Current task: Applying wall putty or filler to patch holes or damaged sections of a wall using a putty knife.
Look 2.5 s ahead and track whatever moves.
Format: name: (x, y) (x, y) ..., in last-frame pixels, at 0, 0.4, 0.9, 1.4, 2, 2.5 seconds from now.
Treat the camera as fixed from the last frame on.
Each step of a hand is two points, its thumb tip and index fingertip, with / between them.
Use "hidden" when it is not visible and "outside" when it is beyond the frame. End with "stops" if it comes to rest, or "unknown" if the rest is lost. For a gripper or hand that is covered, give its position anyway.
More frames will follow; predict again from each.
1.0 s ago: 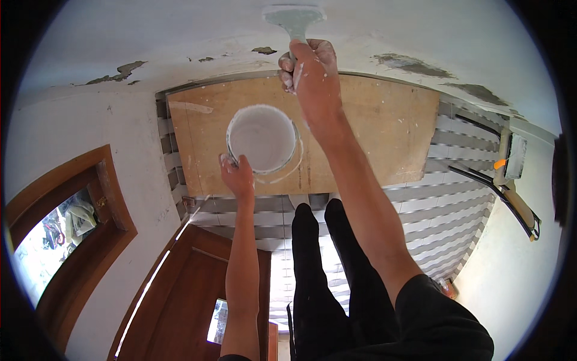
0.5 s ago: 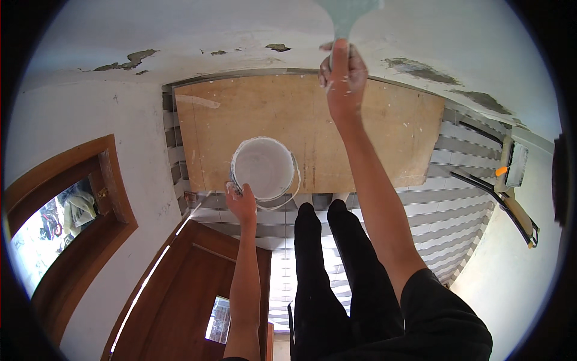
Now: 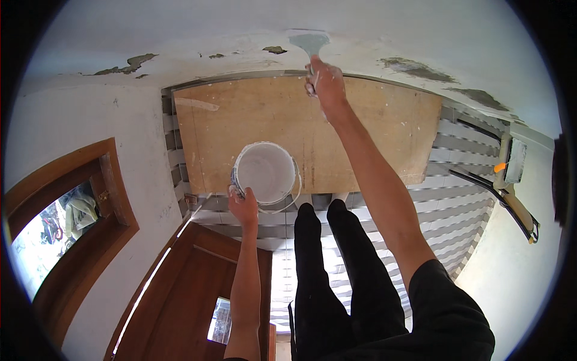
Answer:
pale green paint brush: (310, 45) outside (365, 57) (474, 31) (390, 44) (410, 37)
white plastic bucket: (265, 173) (264, 175) (260, 184) (260, 187) (268, 183) (265, 188)
left hand: (247, 188)/(239, 185) (246, 195)/(240, 194) (250, 204)/(243, 204) (250, 207)/(243, 207) (257, 205)/(251, 206) (255, 209)/(248, 209)
right hand: (314, 58)/(309, 72) (385, 28)/(359, 54) (367, 71)/(358, 87) (486, 42)/(461, 61) (392, 66)/(378, 84) (417, 47)/(405, 65)

